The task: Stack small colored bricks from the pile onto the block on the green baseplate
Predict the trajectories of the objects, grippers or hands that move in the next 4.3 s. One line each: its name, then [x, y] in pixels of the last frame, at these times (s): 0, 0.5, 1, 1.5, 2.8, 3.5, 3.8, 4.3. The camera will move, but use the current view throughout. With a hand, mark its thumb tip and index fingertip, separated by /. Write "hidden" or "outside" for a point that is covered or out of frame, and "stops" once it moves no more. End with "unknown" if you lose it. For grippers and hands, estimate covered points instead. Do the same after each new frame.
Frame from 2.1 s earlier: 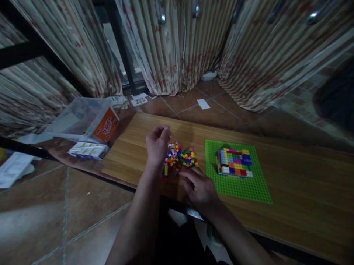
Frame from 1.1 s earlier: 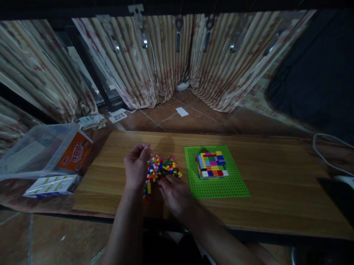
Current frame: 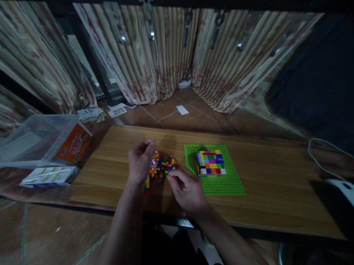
small dark green brick: [167, 174] [226, 161] [219, 162] [220, 162] hidden hidden hidden hidden
small purple brick: hidden hidden hidden hidden hidden [162, 171] [199, 163] [231, 162]
left hand: [156, 143]/[155, 143] [183, 152]/[183, 151] [203, 165]/[203, 158] [202, 165]/[203, 157] [124, 145]/[124, 146] [117, 150]/[116, 150] [121, 150]/[120, 150] [123, 150]/[122, 149]
right hand: [171, 177]/[166, 180] [226, 159]/[230, 161] [220, 161]/[222, 166] [222, 161]/[222, 165] [158, 185]/[157, 183] [164, 178]/[159, 170] [202, 166]/[198, 162] [232, 159]/[230, 160]

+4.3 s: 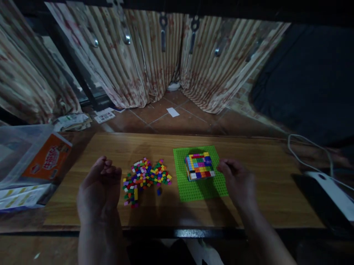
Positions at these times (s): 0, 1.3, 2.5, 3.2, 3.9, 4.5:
small purple brick: [220, 165] [208, 165] hidden hidden hidden hidden
small blue brick: [159, 191] [159, 191] [159, 191] [159, 191] [154, 193] [194, 161]
left hand: [105, 162]/[103, 161] [105, 162]/[103, 162] [93, 166]/[93, 166] [92, 167]/[92, 166] [94, 167]/[92, 166] [97, 165]/[94, 165]
right hand: [220, 162]/[219, 162] [208, 163]/[213, 160] [210, 161]/[210, 161] [160, 194]/[159, 191] [157, 195]/[151, 196] [198, 165]/[193, 158]

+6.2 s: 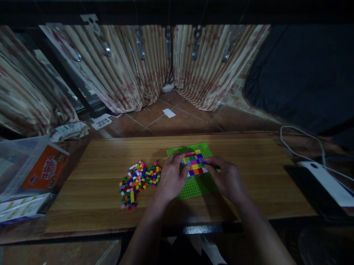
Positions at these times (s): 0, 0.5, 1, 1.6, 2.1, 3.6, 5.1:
left hand: [188, 166]/[188, 155] [188, 167]/[188, 155] [188, 167]/[188, 155] [187, 167]/[188, 156] [188, 169]/[188, 157] [141, 150]/[145, 149] [141, 153]/[141, 153]
right hand: [207, 165]/[203, 161] [204, 164]/[200, 164] [205, 161]/[206, 159] [202, 163]/[204, 164] [202, 164]/[205, 166] [178, 181]/[175, 184] [163, 186]/[154, 180]

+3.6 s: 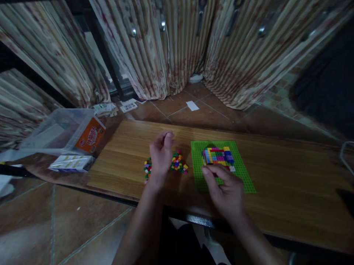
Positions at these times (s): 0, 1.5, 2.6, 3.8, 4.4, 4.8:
small lavender brick: hidden [182, 165] [229, 161] [229, 156] stops
left hand: [172, 134]/[175, 134] [172, 136]/[170, 137] [178, 140]/[180, 140] [182, 144]/[183, 143] [161, 136]/[161, 135] [145, 137]/[145, 135]
right hand: [206, 171]/[202, 173] [188, 172]/[179, 165] [232, 162]/[231, 161] [234, 158]/[234, 161] [196, 175]/[193, 174] [182, 176]/[178, 173]

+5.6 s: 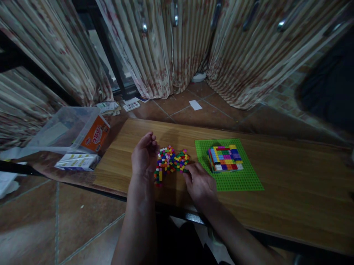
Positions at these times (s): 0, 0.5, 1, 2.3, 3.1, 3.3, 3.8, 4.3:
small green brick: [184, 171] [182, 171] [195, 172] [246, 164] [238, 161] [239, 162] hidden hidden
left hand: [151, 136]/[151, 134] [153, 136]/[153, 133] [156, 136]/[156, 134] [158, 136]/[159, 133] [160, 137]/[161, 134] [162, 138]/[163, 135] [160, 137]/[161, 135] [157, 137]/[158, 135]
right hand: [186, 173]/[183, 171] [183, 174]/[181, 174] [197, 174]/[195, 172] [249, 165]/[248, 160] [241, 161]/[245, 153] [240, 161]/[245, 153] [242, 165]/[241, 161] [190, 175]/[188, 172]

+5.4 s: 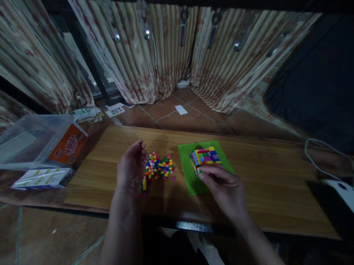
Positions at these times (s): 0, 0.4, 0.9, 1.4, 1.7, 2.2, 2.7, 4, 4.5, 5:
small yellow brick: [199, 170] [224, 164] [218, 163] [217, 162] [218, 163] hidden hidden hidden hidden hidden
left hand: [141, 145]/[141, 142] [143, 145]/[144, 143] [141, 145]/[142, 142] [142, 145]/[143, 142] [142, 145]/[142, 142] [142, 145]/[143, 142] [145, 146]/[145, 142] [130, 146]/[129, 144] stops
right hand: [201, 174]/[200, 170] [226, 167]/[224, 164] [220, 166]/[217, 165] [217, 163]/[219, 160] [216, 163]/[217, 161] [216, 163]/[217, 161] [220, 162]/[223, 159] [215, 157]/[210, 150] [184, 178]/[178, 177] [173, 180]/[170, 182]

